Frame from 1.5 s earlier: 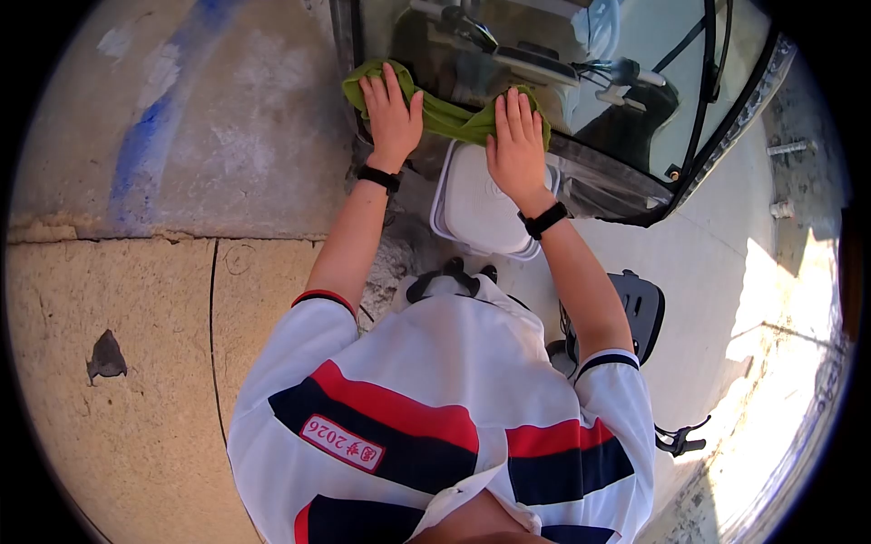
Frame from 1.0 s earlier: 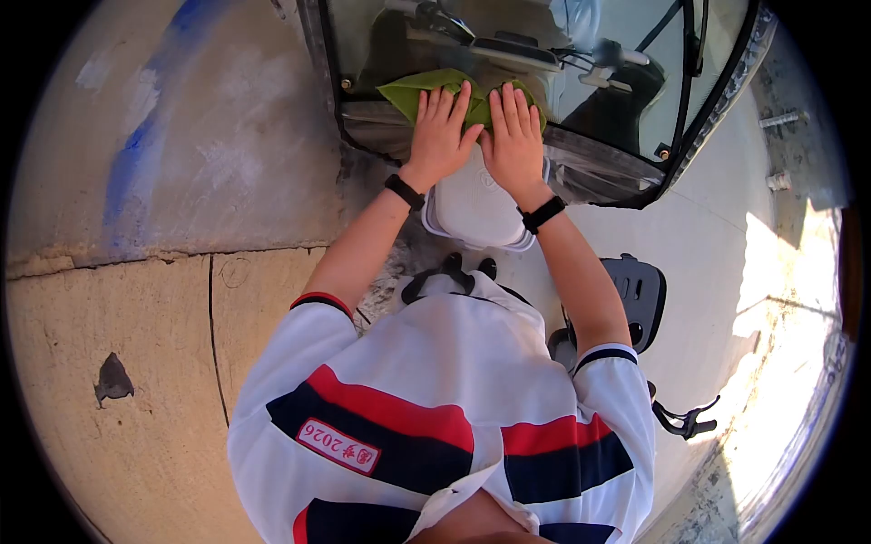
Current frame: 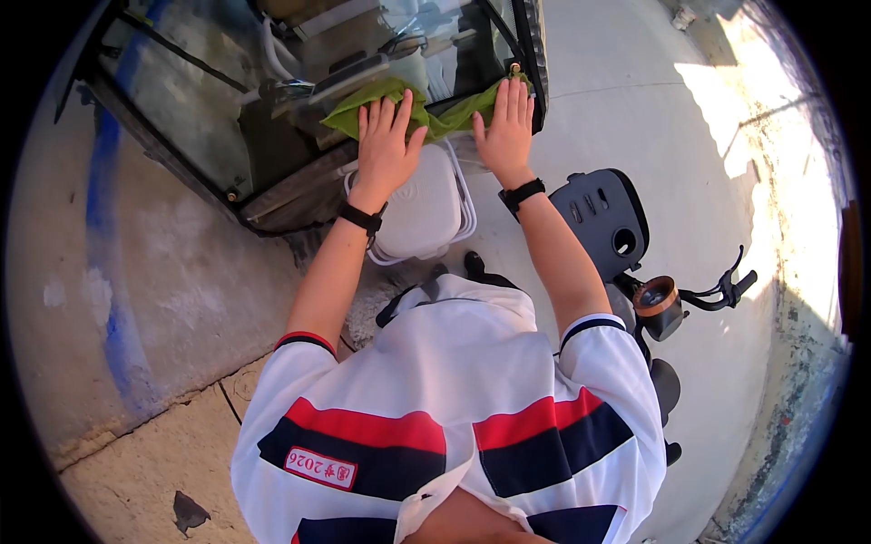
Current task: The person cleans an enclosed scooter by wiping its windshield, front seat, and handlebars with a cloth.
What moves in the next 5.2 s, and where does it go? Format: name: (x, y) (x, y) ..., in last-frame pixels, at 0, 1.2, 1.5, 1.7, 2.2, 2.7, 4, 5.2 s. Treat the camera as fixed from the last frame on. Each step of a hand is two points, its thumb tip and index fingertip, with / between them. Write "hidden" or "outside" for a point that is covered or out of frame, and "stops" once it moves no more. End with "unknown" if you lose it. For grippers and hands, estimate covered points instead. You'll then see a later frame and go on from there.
green cloth: (427, 112) (391, 84) (385, 84) (353, 87) (293, 122) (368, 88) (345, 94) (361, 98)
left hand: (423, 131)/(410, 91) (336, 102)/(307, 75) (350, 93)/(302, 66) (319, 100)/(262, 85) (267, 149)/(226, 152) (340, 114)/(291, 95) (311, 127)/(262, 112) (341, 120)/(296, 98)
right hand: (478, 113)/(506, 80) (446, 54)/(472, 19) (436, 57)/(473, 24) (392, 50)/(424, 8) (290, 107)/(269, 71) (407, 48)/(438, 8) (383, 65)/(415, 18) (399, 92)/(401, 46)

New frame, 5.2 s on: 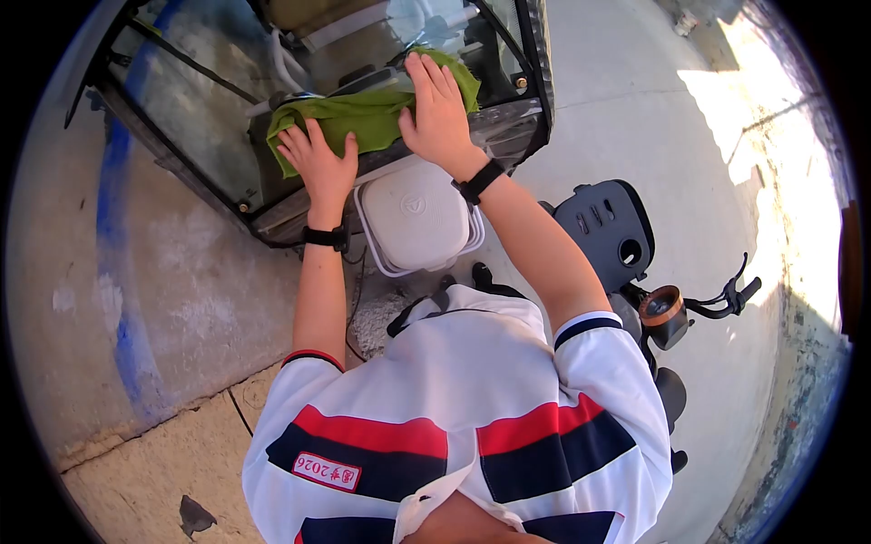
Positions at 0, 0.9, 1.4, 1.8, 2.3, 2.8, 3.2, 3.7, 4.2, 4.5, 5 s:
green cloth: (372, 114) (379, 95) (309, 120) (360, 103) (396, 100) (315, 149) (340, 129) (355, 92) (249, 126) (232, 159) (231, 150)
left hand: (352, 135)/(308, 113) (361, 108)/(307, 81) (301, 151)/(244, 156) (348, 134)/(292, 118) (383, 135)/(336, 101) (316, 172)/(262, 167) (328, 159)/(291, 146) (333, 118)/(303, 97) (273, 163)/(237, 156) (293, 186)/(261, 175) (293, 182)/(265, 173)
right hand: (409, 109)/(411, 63) (410, 73)/(456, 35) (303, 101)/(302, 48) (388, 70)/(410, 27) (434, 77)/(472, 50) (326, 142)/(310, 106) (361, 100)/(377, 57) (403, 61)/(438, 26) (237, 91)/(233, 47) (207, 164)/(181, 145) (212, 137)/(185, 110)

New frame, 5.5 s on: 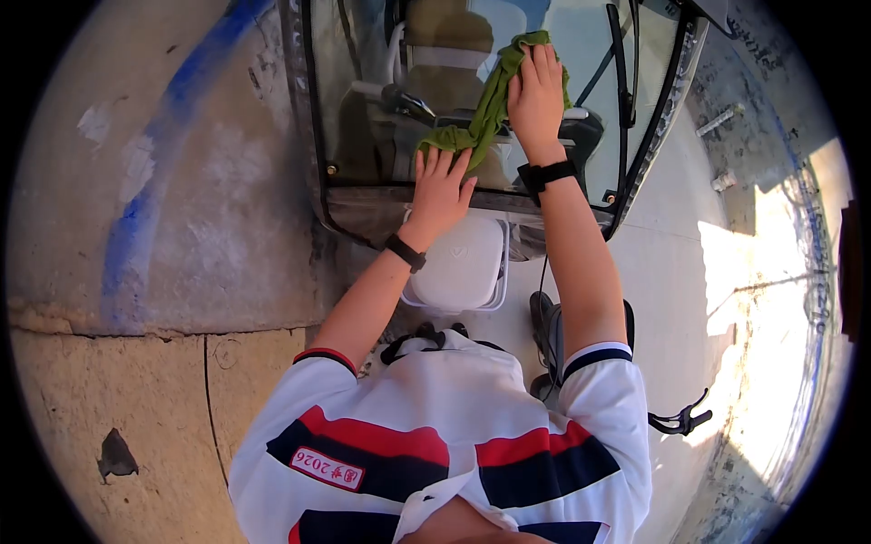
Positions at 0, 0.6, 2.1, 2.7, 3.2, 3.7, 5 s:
green cloth: (490, 109) (586, 193) (499, 160) (521, 132) (473, 113) (420, 83) (403, 64)
black windshield wiper: (625, 92) (620, 107) (534, 78) (539, 63) (468, 79) (409, 41) (398, 43)
left hand: (474, 180)/(468, 148) (555, 225)/(562, 198) (461, 185)/(451, 163) (512, 195)/(507, 164) (461, 163)/(448, 134) (413, 126)/(388, 93) (387, 98)/(373, 76)
right hand: (510, 74)/(522, 45) (626, 179)/(636, 165) (546, 139)/(551, 129) (541, 93)/(545, 82) (498, 69)/(497, 60) (445, 48)/(447, 32) (427, 27)/(420, 6)

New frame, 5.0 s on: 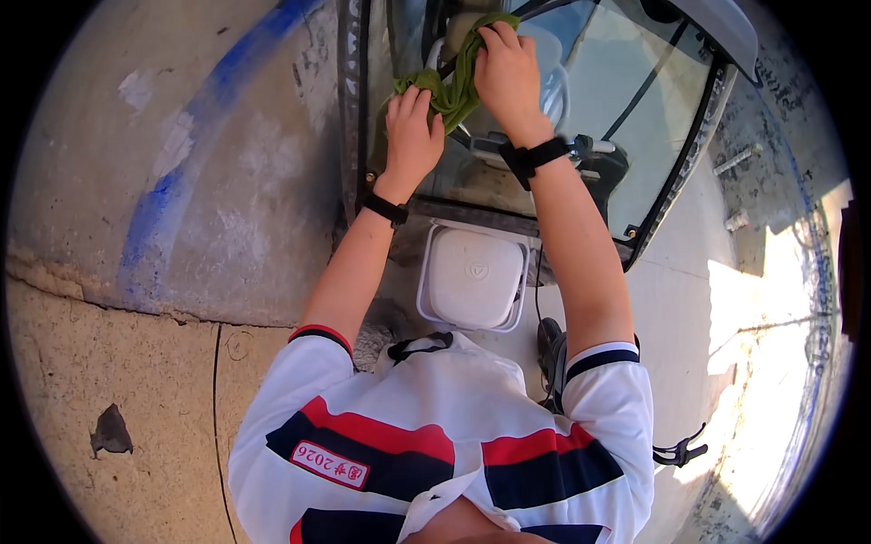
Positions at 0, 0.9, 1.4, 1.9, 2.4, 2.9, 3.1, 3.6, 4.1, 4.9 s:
green cloth: (457, 84) (533, 158) (590, 188) (618, 190) (592, 176) (575, 191) (578, 200) (546, 168) (492, 98) (426, 107)
black windshield wiper: (453, 63) (577, 80) (633, 116) (663, 124) (664, 135) (663, 148) stops
left hand: (437, 115)/(427, 91) (512, 184)/(510, 161) (560, 214)/(562, 192) (583, 216)/(586, 191) (542, 181)/(538, 156) (522, 198)/(523, 178) (532, 206)/(538, 185) (494, 182)/(478, 142) (447, 151)/(421, 112) (420, 168)/(394, 133)
right hand: (484, 51)/(481, 30) (552, 120)/(553, 103) (615, 157)/(616, 145) (651, 167)/(651, 148) (629, 174)/(645, 151) (618, 207)/(636, 192) (614, 219)/(633, 205) (582, 160)/(608, 141) (528, 55)/(557, 22) (396, 95)/(389, 62)

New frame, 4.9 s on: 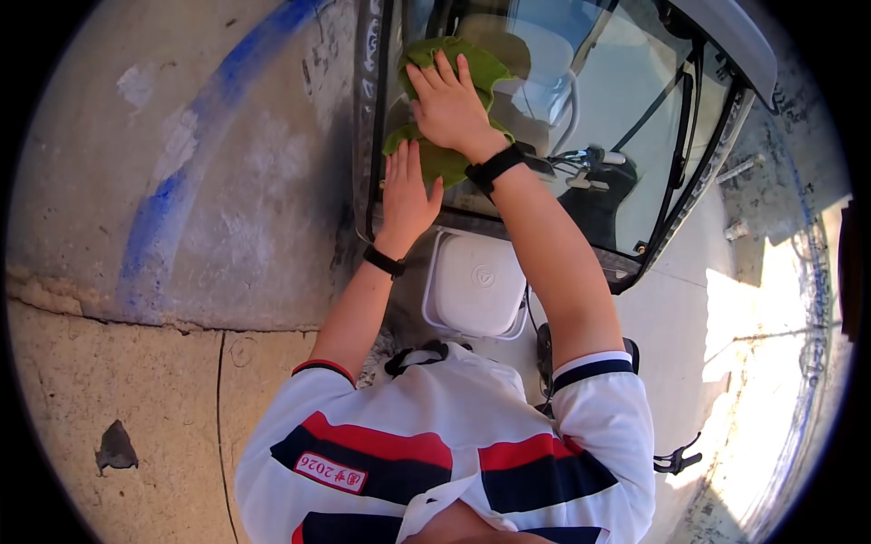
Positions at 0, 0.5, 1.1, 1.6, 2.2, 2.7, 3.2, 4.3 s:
green cloth: (446, 116) (423, 136) (449, 178) (542, 207) (564, 211) (527, 176) (580, 185) (544, 203)
left hand: (437, 178)/(412, 141) (436, 201)/(415, 168) (460, 238)/(440, 202) (509, 225)/(495, 187) (525, 224)/(523, 190) (485, 205)/(467, 173) (536, 211)/(536, 172) (496, 224)/(492, 200)
right hand: (416, 101)/(410, 66) (405, 171)/(387, 145) (441, 217)/(421, 196) (564, 207)/(587, 179) (584, 187)/(615, 167) (538, 159)/(566, 121) (605, 168)/(648, 158) (544, 213)/(560, 181)

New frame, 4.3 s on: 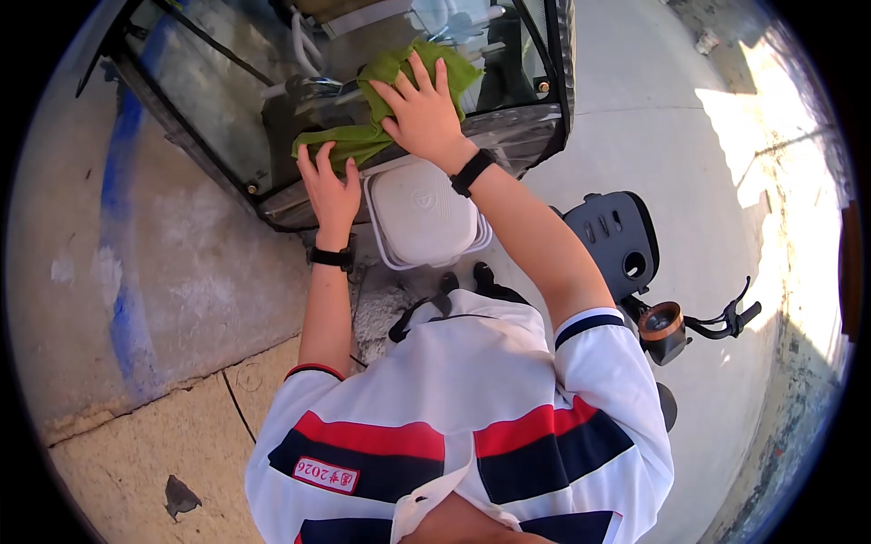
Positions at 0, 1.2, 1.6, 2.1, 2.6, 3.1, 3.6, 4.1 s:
green cloth: (381, 109) (333, 106) (250, 136) (247, 125) (253, 139) (272, 174) (319, 155) (434, 121)
left hand: (351, 159)/(331, 142) (293, 128)/(253, 119) (215, 155)/(178, 164) (205, 125)/(172, 120) (228, 152)/(197, 145) (247, 194)/(225, 182) (315, 190)/(297, 166) (407, 154)/(397, 122)
right hand: (386, 119)/(374, 80) (356, 86)/(363, 42) (287, 118)/(264, 79) (280, 114)/(257, 79) (277, 124)/(251, 91) (289, 168)/(254, 157) (339, 153)/(316, 134) (498, 97)/(495, 83)

